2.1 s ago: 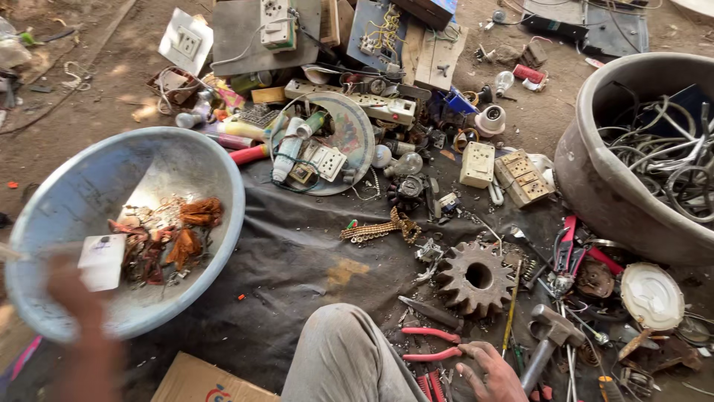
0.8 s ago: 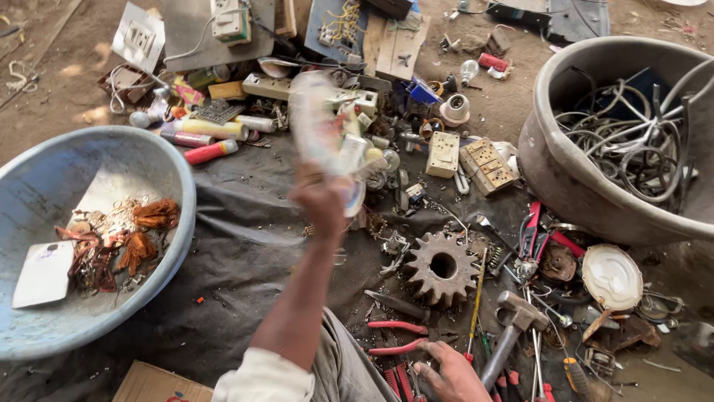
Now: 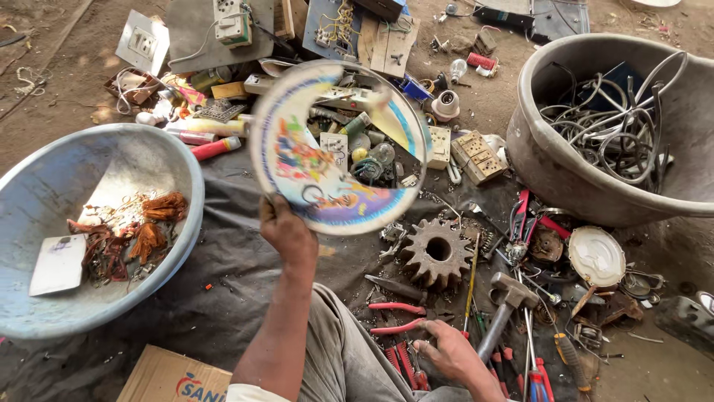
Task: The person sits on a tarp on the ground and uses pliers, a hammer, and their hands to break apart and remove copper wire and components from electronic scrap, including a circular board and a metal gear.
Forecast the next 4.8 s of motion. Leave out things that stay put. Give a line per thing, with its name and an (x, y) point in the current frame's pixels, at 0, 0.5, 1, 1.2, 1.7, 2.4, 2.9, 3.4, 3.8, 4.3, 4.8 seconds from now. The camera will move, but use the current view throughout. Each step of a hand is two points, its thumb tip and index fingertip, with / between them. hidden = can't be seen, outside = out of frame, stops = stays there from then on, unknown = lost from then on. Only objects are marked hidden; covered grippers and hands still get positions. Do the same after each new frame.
broken round plate with colourful print: (338, 148) (387, 228) (411, 229) (416, 225) (396, 193) (425, 207) (435, 229) (428, 225) (436, 232) (410, 181) (426, 228)
red-handled pliers: (406, 319) (406, 319) (406, 319) (406, 319) (406, 319) (440, 327) (412, 314) (419, 297) (423, 296) (421, 288) (426, 303)
left hand: (275, 194)/(281, 184) (322, 223)/(329, 215) (337, 218)/(351, 207) (363, 227)/(372, 226) (358, 211)/(366, 218) (393, 220)/(401, 219) (407, 235)/(409, 231) (412, 242)/(413, 236) (415, 251)/(420, 241) (368, 207)/(377, 215) (385, 228)/(389, 236)
right hand: (416, 345)/(418, 324) (457, 295)/(453, 286) (457, 280)/(454, 276) (457, 281)/(454, 275) (411, 326)/(425, 345) (444, 327)/(441, 337) (421, 335)/(413, 307) (421, 314)/(413, 292) (423, 304)/(417, 294) (411, 307)/(414, 317) (418, 327)/(426, 324)

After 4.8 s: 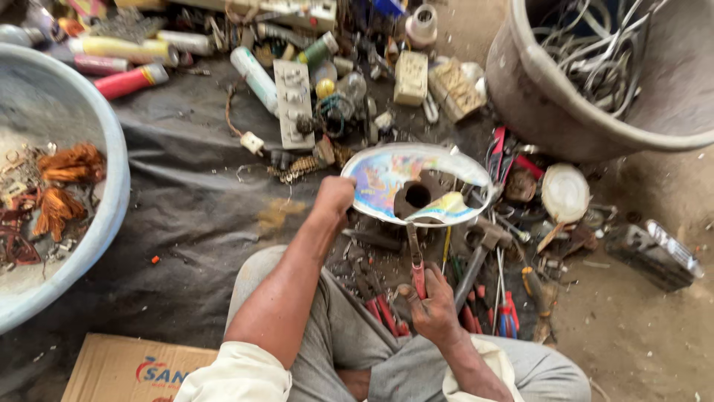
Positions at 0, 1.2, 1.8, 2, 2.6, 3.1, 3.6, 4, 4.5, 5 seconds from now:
broken round plate with colourful print: (417, 184) (453, 202) (460, 227) (458, 207) (452, 203) (457, 207) (427, 175) (494, 201) (488, 197) (477, 178)
red-handled pliers: (417, 266) (437, 234) (540, 315) (499, 312) (507, 293) (509, 314) (446, 305) (446, 297) (436, 282) (431, 276)
left hand: (355, 180)/(358, 187) (412, 211)/(394, 213) (463, 264)/(473, 243) (445, 238)/(458, 218) (451, 250)/(457, 227) (454, 253)/(455, 241) (387, 193)/(397, 190) (418, 217)/(415, 217) (421, 218)/(417, 217) (407, 204)/(407, 207)
right hand: (402, 287)/(410, 282) (411, 245)/(416, 235) (516, 337)/(508, 328) (490, 337)/(481, 316) (486, 314)/(482, 307) (494, 324)/(488, 326) (437, 323)/(431, 321) (438, 316)/(429, 315) (427, 295)/(420, 296) (420, 291)/(416, 297)

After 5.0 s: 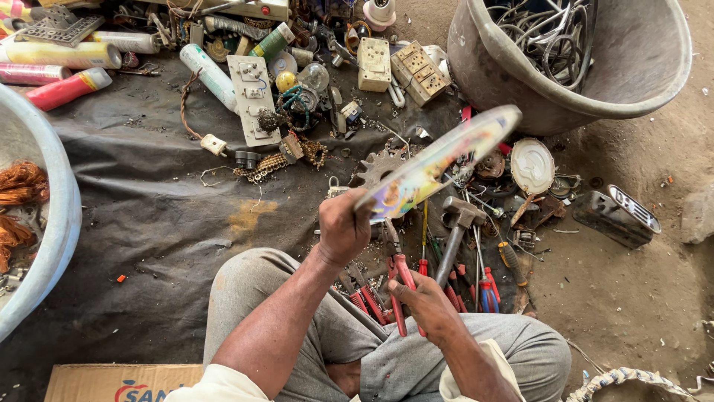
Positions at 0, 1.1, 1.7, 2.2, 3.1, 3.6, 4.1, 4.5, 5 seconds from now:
broken round plate with colourful print: (435, 164) (406, 175) (429, 194) (370, 147) (379, 151) (378, 170) (372, 143) (370, 150) (378, 163)
red-handled pliers: (399, 266) (414, 271) (435, 247) (430, 247) (446, 246) (406, 229) (355, 209) (378, 210) (390, 222)
left hand: (369, 197)/(369, 199) (349, 172)/(335, 166) (374, 203)/(378, 197) (377, 193)/(387, 175) (388, 204)/(399, 190) (362, 196)/(363, 180) (337, 173)/(337, 163) (333, 170)/(333, 156) (341, 178)/(348, 173)
right hand: (390, 281)/(387, 287) (421, 297)/(411, 306) (419, 255)/(419, 251) (428, 278)/(414, 270) (435, 266)/(435, 278) (411, 256)/(393, 256) (376, 229)/(357, 249) (370, 230)/(368, 242) (367, 234)/(375, 247)

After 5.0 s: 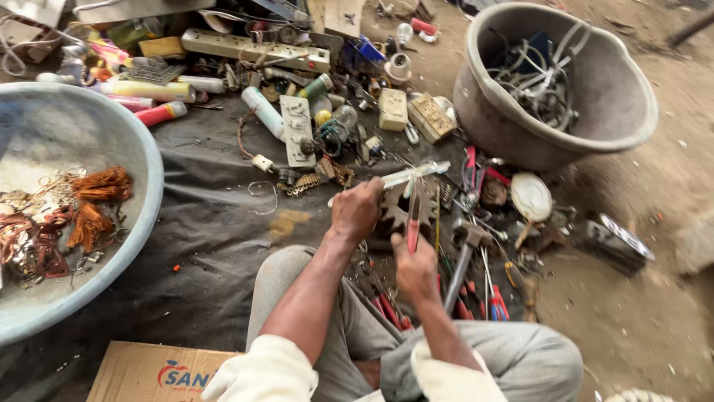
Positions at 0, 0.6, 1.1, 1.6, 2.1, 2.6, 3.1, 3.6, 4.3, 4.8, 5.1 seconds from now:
broken round plate with colourful print: (402, 178) (406, 174) (363, 200) (330, 192) (347, 185) (343, 185) (364, 183) (364, 184) (361, 180) stops
red-handled pliers: (413, 226) (414, 213) (386, 215) (387, 255) (511, 153) (429, 201) (373, 223) (370, 226) (382, 188) (578, 113) (476, 190)
left hand: (372, 190)/(378, 186) (382, 183)/(383, 188) (353, 172)/(342, 179) (311, 167)/(299, 164) (327, 153)/(312, 168) (326, 157)/(322, 152) (358, 184)/(353, 171) (355, 177)/(351, 171) (359, 186)/(355, 182) (354, 180)/(344, 156) (339, 163)/(336, 160)
right hand: (394, 234)/(400, 248) (398, 225)/(402, 243) (374, 230)/(374, 245) (393, 265)/(379, 275) (505, 153)/(495, 144) (431, 242)/(410, 212) (380, 263)/(361, 234) (383, 264)/(363, 239) (358, 192)/(362, 187) (554, 125)/(537, 129) (490, 184)/(462, 202)

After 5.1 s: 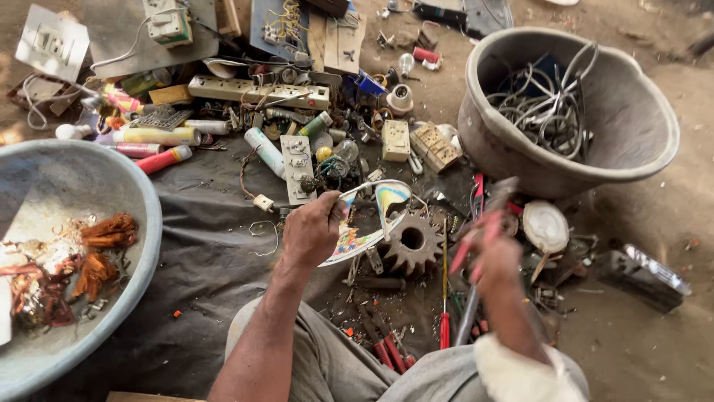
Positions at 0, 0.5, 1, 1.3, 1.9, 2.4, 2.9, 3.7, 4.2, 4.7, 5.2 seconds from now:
broken round plate with colourful print: (363, 222) (367, 225) (367, 222) (366, 223) (364, 221) (369, 197) (370, 224) (362, 234) (368, 236) (372, 234) (372, 240)
red-handled pliers: (486, 223) (385, 250) (384, 242) (384, 242) (377, 239) (366, 229) (393, 245) (498, 357) (538, 164) (436, 248) (423, 236)
left hand: (342, 204)/(341, 200) (349, 212)/(350, 208) (349, 213)/(352, 206) (350, 213)/(351, 207) (350, 211)/(350, 211) (356, 214)/(352, 211) (353, 210)/(354, 209) (343, 205)/(329, 212) (354, 218)/(339, 226) (361, 222)/(345, 229) (369, 229)/(354, 236)
right hand: (500, 217)/(472, 235) (379, 284)/(370, 279) (378, 276)/(372, 270) (378, 276)/(373, 272) (370, 255)/(360, 266) (384, 244)/(368, 266) (412, 251)/(400, 277) (517, 367)/(496, 379) (530, 164)/(516, 161) (445, 267)/(437, 248) (445, 244)/(450, 224)

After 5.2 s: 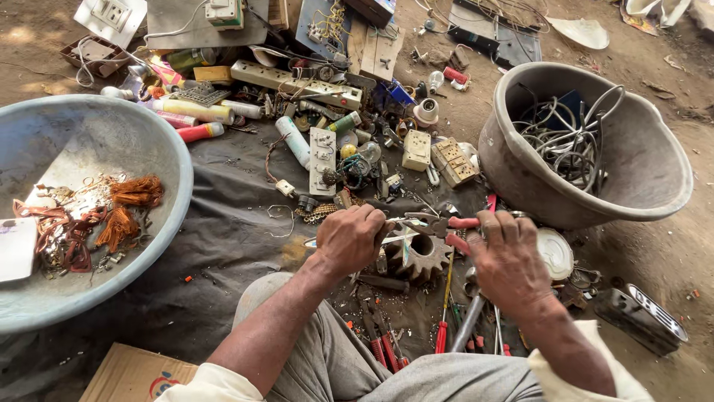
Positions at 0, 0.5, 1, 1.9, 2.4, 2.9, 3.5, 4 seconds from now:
broken round plate with colourful print: (393, 232) (398, 234) (396, 236) (399, 227) (388, 225) (387, 246) (374, 216) (379, 213)
red-handled pliers: (454, 231) (456, 222) (463, 226) (563, 273) (418, 306) (411, 314) stops
thin metal rim strip: hidden hidden hidden (474, 240) (456, 214) (413, 217) (478, 262) (497, 210)
left hand: (392, 222)/(375, 226) (393, 227)/(378, 228) (394, 230)/(379, 230) (366, 209)/(357, 216) (364, 213)/(342, 221) (400, 207)/(383, 211) (348, 171)/(342, 192) (339, 171)/(340, 192)
right hand: (464, 246)/(471, 227) (479, 235)/(472, 205) (492, 239)/(479, 212) (590, 291)/(591, 279) (436, 301)/(440, 281) (455, 207)/(439, 205) (571, 278)/(554, 277) (472, 237)/(479, 222)

